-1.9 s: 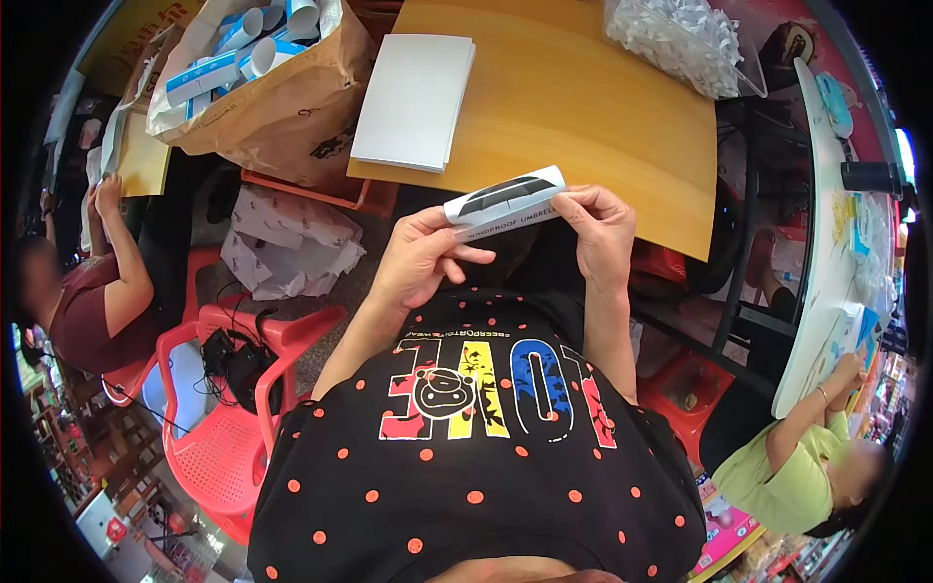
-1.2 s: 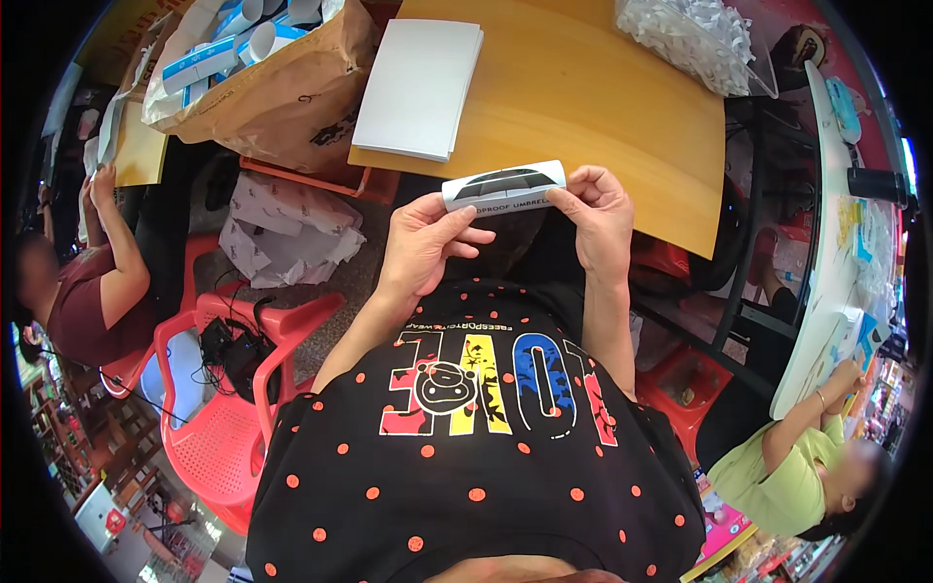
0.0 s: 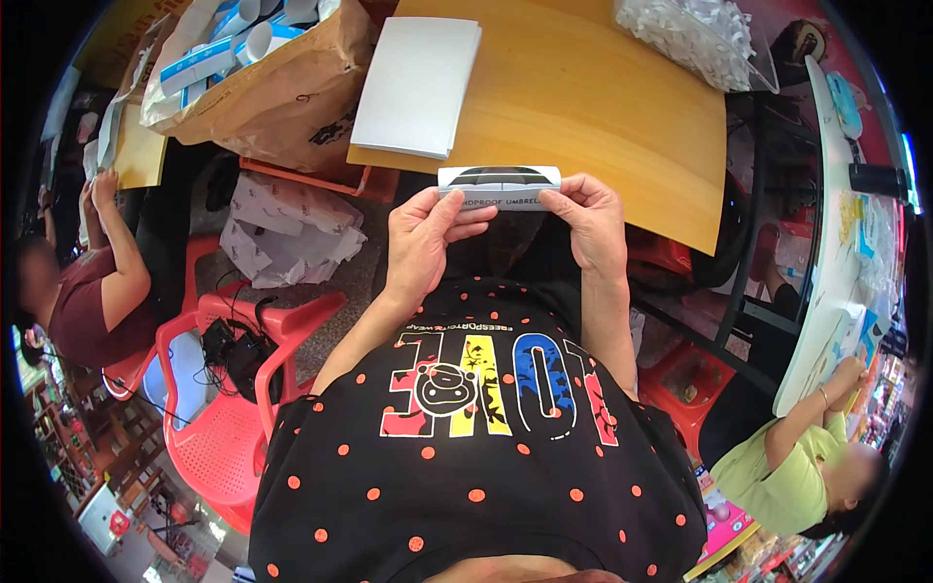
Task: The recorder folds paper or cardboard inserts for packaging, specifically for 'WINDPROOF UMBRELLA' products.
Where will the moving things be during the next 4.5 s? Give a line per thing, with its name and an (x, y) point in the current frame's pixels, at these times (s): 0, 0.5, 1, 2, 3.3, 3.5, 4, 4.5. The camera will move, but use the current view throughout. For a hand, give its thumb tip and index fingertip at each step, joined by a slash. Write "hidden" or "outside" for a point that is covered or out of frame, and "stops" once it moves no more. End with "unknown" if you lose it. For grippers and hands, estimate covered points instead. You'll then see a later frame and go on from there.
printed paper umbrella insert: (499, 188) (493, 190) (491, 189) (489, 191) (479, 167) stops
left hand: (453, 191)/(473, 189) (445, 186)/(467, 186) (445, 188)/(465, 182) (464, 200)/(475, 193) (466, 192)/(469, 178) (471, 187)/(474, 171) stops

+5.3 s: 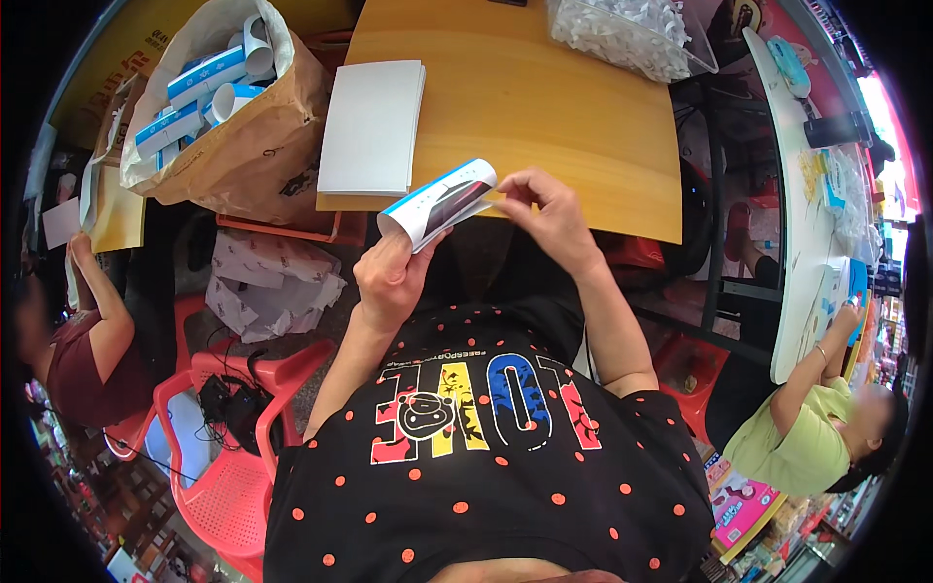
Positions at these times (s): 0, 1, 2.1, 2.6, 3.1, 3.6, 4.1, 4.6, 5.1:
printed paper umbrella insert: (439, 203) (440, 212) (449, 221) (451, 222) (450, 221) (453, 221) (436, 223) (420, 191) (433, 213)
left hand: (440, 230)/(431, 217) (436, 242)/(427, 236) (435, 254)/(433, 238) (437, 254)/(434, 239) (445, 253)/(439, 238) (447, 246)/(448, 231) (407, 241)/(415, 229) (388, 202)/(398, 192) (397, 222)/(414, 212)
right hand: (501, 202)/(505, 190) (500, 205)/(495, 207) (499, 216)/(489, 218) (509, 214)/(506, 220) (505, 229)/(505, 234) (568, 270)/(571, 266) outside (509, 196)/(512, 184) (499, 207)/(504, 209)

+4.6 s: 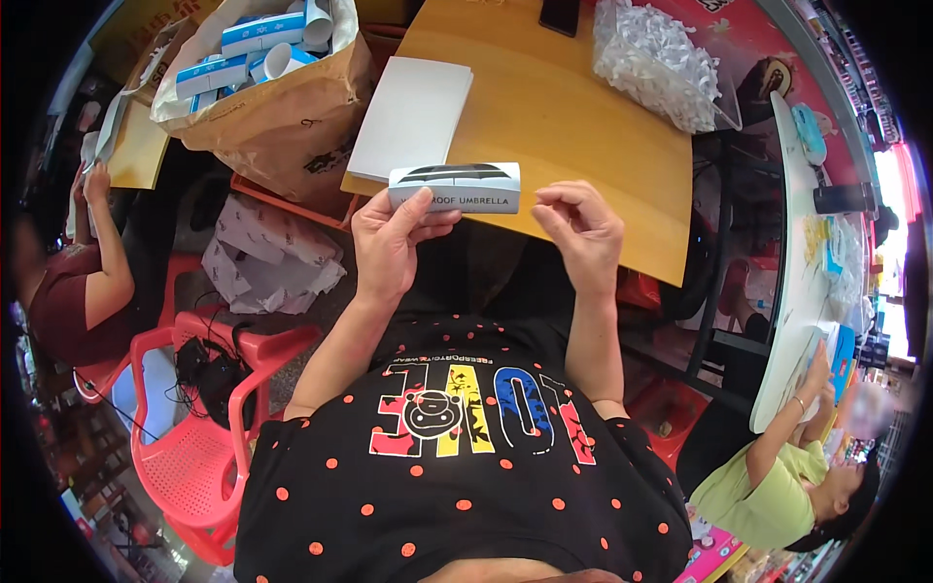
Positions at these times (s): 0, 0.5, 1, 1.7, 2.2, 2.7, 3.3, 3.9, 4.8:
printed paper umbrella insert: (455, 188) (463, 211) (467, 216) (463, 228) (427, 247) (245, 86) (247, 6) hidden hidden
printed paper umbrella insert: (413, 117) (413, 117) (413, 117) (413, 117) (413, 117) (413, 117) (413, 117) (410, 122) (414, 235)
left hand: (421, 192)/(432, 185) (428, 212)/(444, 207) (437, 218)/(451, 216) (459, 236)/(452, 226) (384, 249)/(392, 255) (212, 118)/(209, 146) (218, 120)/(220, 104) (352, 233)/(361, 227) (395, 225)/(401, 198)
right hand: (537, 210)/(542, 199) (524, 219)/(529, 222) (503, 223)/(505, 210) (490, 237)/(499, 231) (476, 246)/(480, 260) (487, 190)/(471, 196) (445, 198)/(449, 153) (431, 177)/(432, 166) (484, 272)/(479, 261)

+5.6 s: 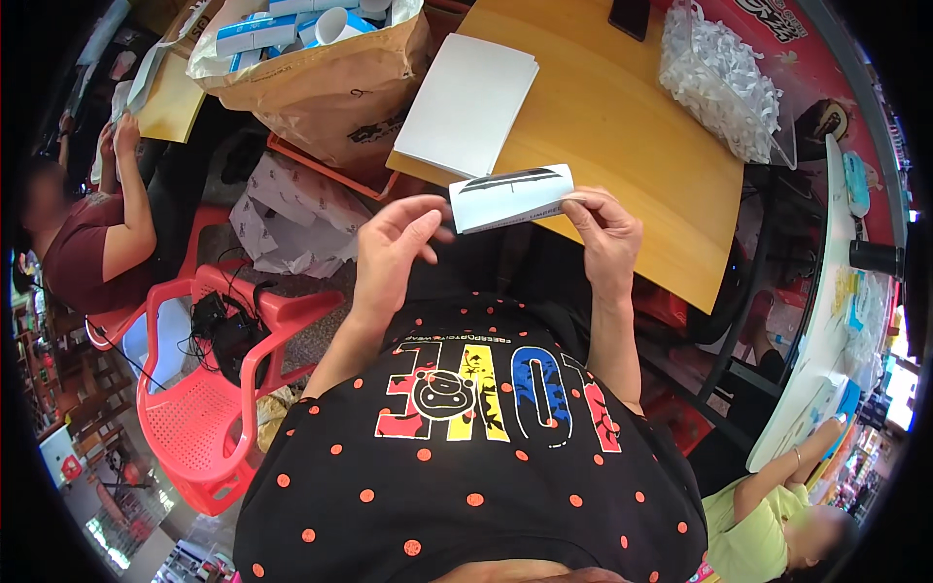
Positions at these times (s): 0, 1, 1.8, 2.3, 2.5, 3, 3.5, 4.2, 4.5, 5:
printed paper umbrella insert: (510, 198) (497, 215) (492, 215) (492, 214) (490, 215) (481, 205) (474, 202) (486, 185) (485, 185) (492, 195)
left hand: (438, 222)/(447, 201) (468, 228)/(479, 219) (459, 217)/(479, 212) (456, 214)/(475, 208) (458, 217)/(478, 214) (463, 219)/(472, 211) (467, 228)/(466, 204) (477, 211)/(481, 189) (481, 213)/(477, 188) (479, 221)/(479, 198)
right hand: (563, 205)/(561, 199) (545, 213)/(547, 213) (536, 213)/(534, 210) (536, 214)/(534, 212) (535, 214)/(532, 211) (526, 212)/(526, 204) (529, 224)/(535, 221) (538, 214)/(539, 203) (538, 212)/(540, 200) (555, 200)/(552, 200)

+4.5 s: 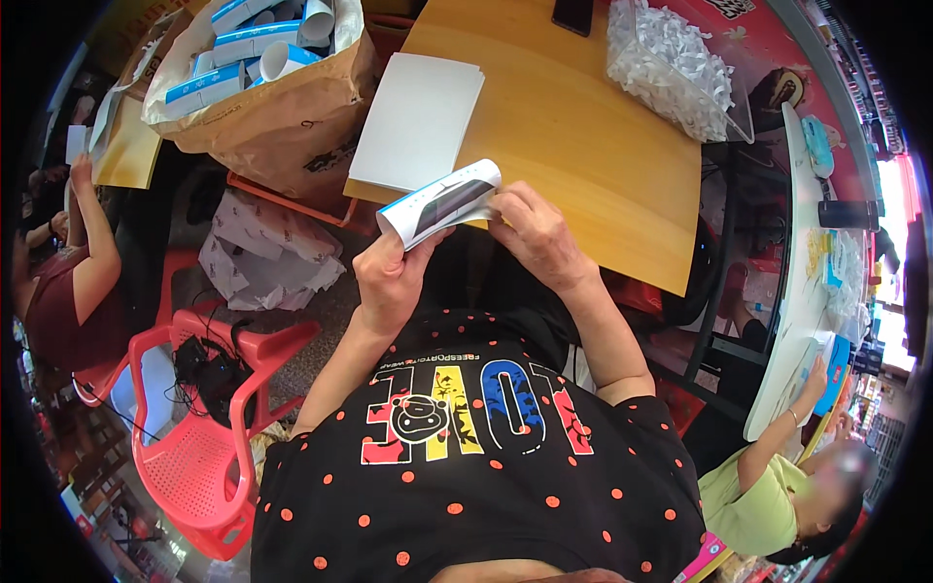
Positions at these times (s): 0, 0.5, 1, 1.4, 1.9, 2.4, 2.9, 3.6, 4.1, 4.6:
printed paper umbrella insert: (440, 203) (448, 212) (454, 220) (448, 218) (442, 210) (442, 214) (406, 199) (430, 219) stops
left hand: (440, 232)/(433, 207) (439, 239)/(435, 217) (441, 247)/(443, 227) (433, 248)/(432, 229) (440, 237)/(436, 217) (437, 242)/(435, 219) (402, 239)/(390, 219) (411, 251)/(409, 234) (411, 259)/(410, 244) (416, 252)/(412, 237)
right hand: (497, 222)/(497, 211) (512, 208)/(509, 208) (504, 225)/(507, 228) (516, 220)/(517, 224) (500, 220)/(505, 216) (496, 220)/(504, 214) (504, 408)/(482, 428) (498, 216)/(497, 213) (493, 219)/(493, 224) (504, 223)/(505, 215)

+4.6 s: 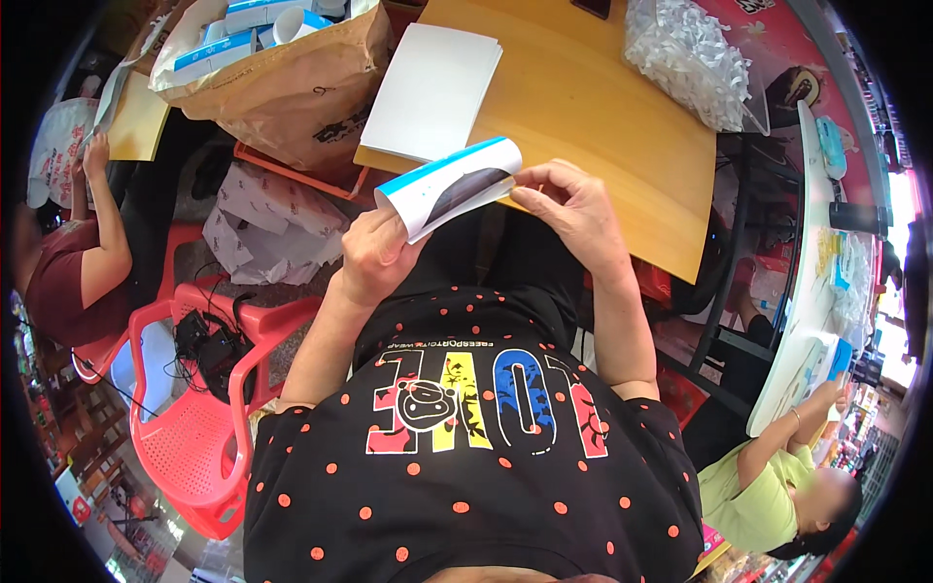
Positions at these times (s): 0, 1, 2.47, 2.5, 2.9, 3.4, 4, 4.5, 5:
printed paper umbrella insert: (449, 187) (478, 180) (467, 175) (466, 176) (468, 177) (461, 188) outside outside hidden
left hand: (427, 221)/(424, 205) (458, 206)/(465, 186) (452, 188)/(457, 182) (454, 188)/(458, 182) (468, 186)/(464, 177) (411, 198)/(422, 197) (222, 6)/(205, 12) (315, 173)/(321, 158) (369, 220)/(374, 211)
right hand: (519, 194)/(520, 187) outside (494, 177)/(495, 162) (495, 176)/(495, 162) (492, 180)/(494, 169) (516, 193)/(508, 195) (532, 193)/(518, 191) (456, 177)/(468, 121) (457, 162)/(454, 149)

